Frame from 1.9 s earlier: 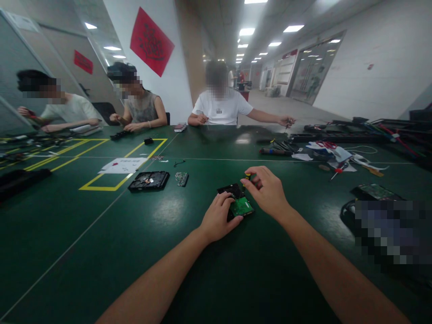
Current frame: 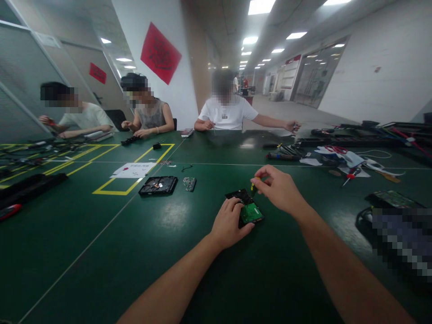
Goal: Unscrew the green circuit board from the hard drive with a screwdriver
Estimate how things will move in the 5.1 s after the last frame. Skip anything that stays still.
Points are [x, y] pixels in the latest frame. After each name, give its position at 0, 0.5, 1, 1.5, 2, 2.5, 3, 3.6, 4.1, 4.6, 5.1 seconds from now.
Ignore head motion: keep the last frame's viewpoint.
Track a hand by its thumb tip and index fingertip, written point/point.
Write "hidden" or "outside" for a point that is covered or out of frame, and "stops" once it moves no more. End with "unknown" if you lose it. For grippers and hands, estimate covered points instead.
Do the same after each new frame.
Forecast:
right hand: [252, 180]/[256, 177] [255, 181]/[252, 180] [256, 179]/[253, 181] [253, 181]/[253, 184] [254, 183]/[252, 185] [252, 181]/[252, 185] [252, 182]/[247, 186] [252, 184]/[248, 185] [253, 183]/[248, 185] [255, 184]/[255, 185] [256, 183]/[252, 183]

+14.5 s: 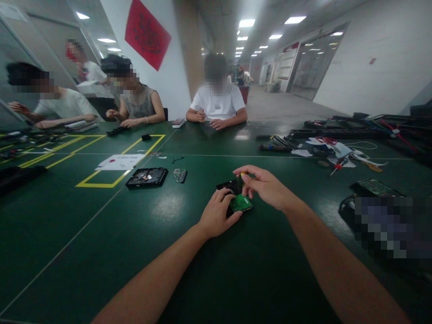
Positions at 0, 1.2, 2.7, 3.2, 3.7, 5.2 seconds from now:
right hand: [241, 175]/[233, 174] [241, 170]/[236, 173] [240, 169]/[239, 172] [241, 169]/[240, 170] [241, 168]/[245, 169] [239, 173]/[240, 177]

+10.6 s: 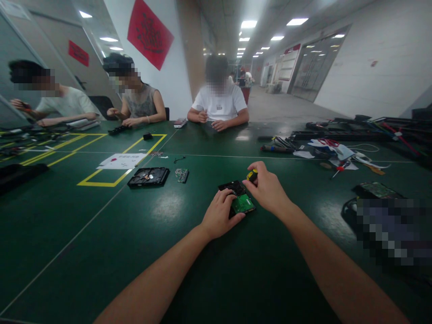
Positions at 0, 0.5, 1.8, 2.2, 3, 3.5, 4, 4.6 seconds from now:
yellow and black screwdriver: [251, 176] [247, 178] [246, 183] [242, 181] [244, 183] [246, 184] [243, 180] [244, 184]
right hand: [247, 179]/[248, 169] [246, 182]/[241, 171] [244, 172]/[243, 174] [244, 175]/[242, 173] [243, 175]/[243, 177] [244, 174]/[240, 174] [245, 173]/[239, 174] [242, 172]/[243, 175]

